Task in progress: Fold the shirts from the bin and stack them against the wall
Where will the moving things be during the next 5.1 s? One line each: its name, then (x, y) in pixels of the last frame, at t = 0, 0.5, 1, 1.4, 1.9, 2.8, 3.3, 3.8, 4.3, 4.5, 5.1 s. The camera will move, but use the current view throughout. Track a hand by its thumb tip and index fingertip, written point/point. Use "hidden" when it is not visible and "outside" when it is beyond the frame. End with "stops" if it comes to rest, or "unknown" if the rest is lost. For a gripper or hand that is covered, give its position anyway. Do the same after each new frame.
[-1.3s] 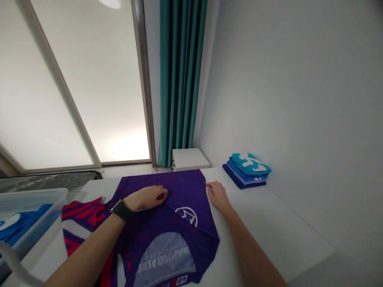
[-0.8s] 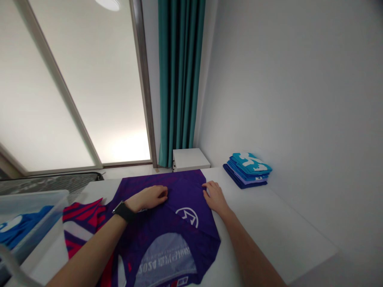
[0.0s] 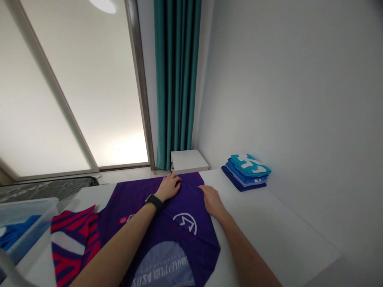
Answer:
left hand: (180, 182)/(182, 182) (180, 183)/(182, 181) (179, 184)/(182, 181) (179, 184)/(182, 183) (179, 184)/(182, 183) (177, 182)/(180, 182) (175, 187)/(178, 184) (158, 209)/(162, 210) (161, 206)/(162, 210) stops
right hand: (207, 195)/(198, 187) (208, 189)/(198, 185) (206, 188)/(204, 188) (208, 186)/(206, 187) (205, 187)/(204, 187) (193, 198)/(193, 187) (191, 200)/(193, 187) (191, 200)/(194, 187) (201, 213)/(199, 200) (205, 238)/(200, 217) (215, 253)/(207, 230)

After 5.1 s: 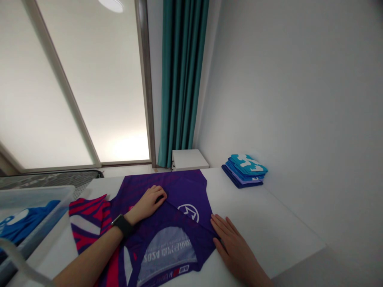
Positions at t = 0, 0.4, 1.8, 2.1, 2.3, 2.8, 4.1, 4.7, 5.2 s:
left hand: (165, 197)/(166, 200) (166, 197)/(166, 200) (160, 190)/(162, 192) (160, 190)/(162, 192) (160, 190)/(163, 192) (176, 180)/(179, 180) (192, 176)/(193, 175) (211, 204)/(210, 206) (205, 204)/(210, 197)
right hand: (214, 239)/(207, 219) (214, 241)/(205, 220) (204, 185)/(203, 181) (209, 183)/(208, 184) (210, 182)/(209, 185) (208, 185)/(208, 186) (209, 183)/(208, 184) stops

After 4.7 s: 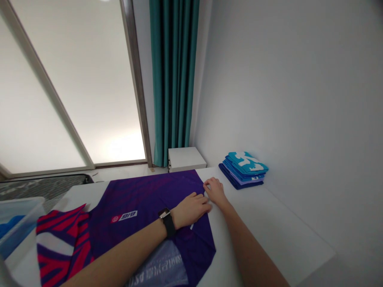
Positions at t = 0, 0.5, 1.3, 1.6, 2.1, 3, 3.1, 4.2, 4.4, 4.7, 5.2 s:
purple shirt with red striped sleeve: (150, 226) (151, 225) (151, 225) (152, 225) (152, 225) (150, 230) (152, 231) (148, 246) (147, 246) (149, 246) (145, 244)
left hand: (207, 211)/(206, 213) (200, 211)/(205, 202) (196, 216)/(200, 200) (196, 216)/(197, 199) (181, 202)/(183, 190) (163, 224)/(169, 203) (149, 237)/(158, 212) (117, 280)/(130, 243) (107, 267)/(123, 237) (68, 241)/(84, 231) (25, 237)/(42, 228)
right hand: (205, 185)/(204, 187) (207, 184)/(205, 185) (206, 184)/(202, 185) (196, 195)/(194, 185) (194, 196)/(195, 183) (180, 235)/(181, 210) (173, 244)/(174, 214) (171, 267)/(168, 233) (159, 258)/(154, 230) (132, 259)/(124, 242) (82, 217)/(79, 217)

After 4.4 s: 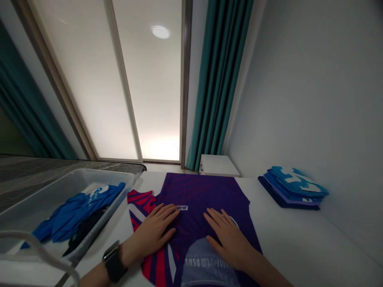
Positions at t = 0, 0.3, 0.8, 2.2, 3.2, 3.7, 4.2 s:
left hand: (173, 228)/(182, 212) (153, 202)/(159, 200) (136, 193)/(141, 190) (153, 204)/(158, 202) (164, 194)/(167, 192) (158, 195)/(161, 194) (160, 194)/(159, 196)
right hand: (208, 237)/(203, 215) (188, 230)/(181, 217) (154, 192)/(151, 191) (201, 198)/(196, 191) (215, 196)/(210, 192) (215, 200)/(210, 198) (214, 200)/(210, 198)

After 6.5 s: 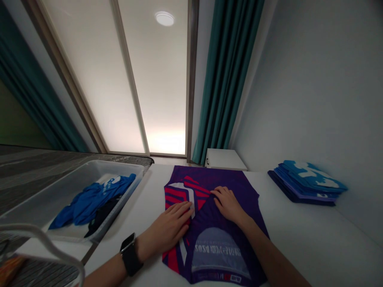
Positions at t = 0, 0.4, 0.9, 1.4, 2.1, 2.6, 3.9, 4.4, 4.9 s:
left hand: (187, 226)/(197, 211) (194, 230)/(203, 210) (186, 233)/(194, 210) (167, 253)/(175, 216) (179, 205)/(182, 190) (166, 198)/(170, 187) (169, 185)/(167, 188) (167, 186)/(166, 188) (180, 194)/(183, 185)
right hand: (216, 198)/(210, 193) (211, 200)/(205, 190) (201, 211)/(200, 196) (201, 211)/(200, 196) (201, 211)/(200, 195) (202, 208)/(201, 193) (186, 174)/(182, 173) (185, 178)/(182, 175) (208, 182)/(205, 178)

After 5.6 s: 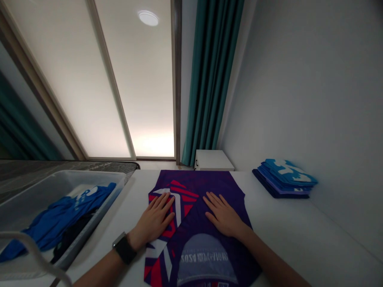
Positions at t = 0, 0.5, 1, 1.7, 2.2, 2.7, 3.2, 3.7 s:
purple shirt with red striped sleeve: (197, 222) (198, 222) (197, 223) (198, 226) (198, 225) (197, 225) (196, 229) (195, 230)
left hand: (173, 214)/(175, 199) (173, 214)/(175, 199) (188, 243)/(194, 216) (182, 243)/(189, 216) (178, 197)/(178, 185) (176, 198)/(176, 186) (173, 203)/(173, 190) (172, 204)/(173, 191)
right hand: (206, 213)/(203, 198) (213, 218)/(209, 201) (223, 245)/(218, 218) (224, 253)/(217, 223) (211, 197)/(210, 187) (211, 193)/(209, 184) unknown

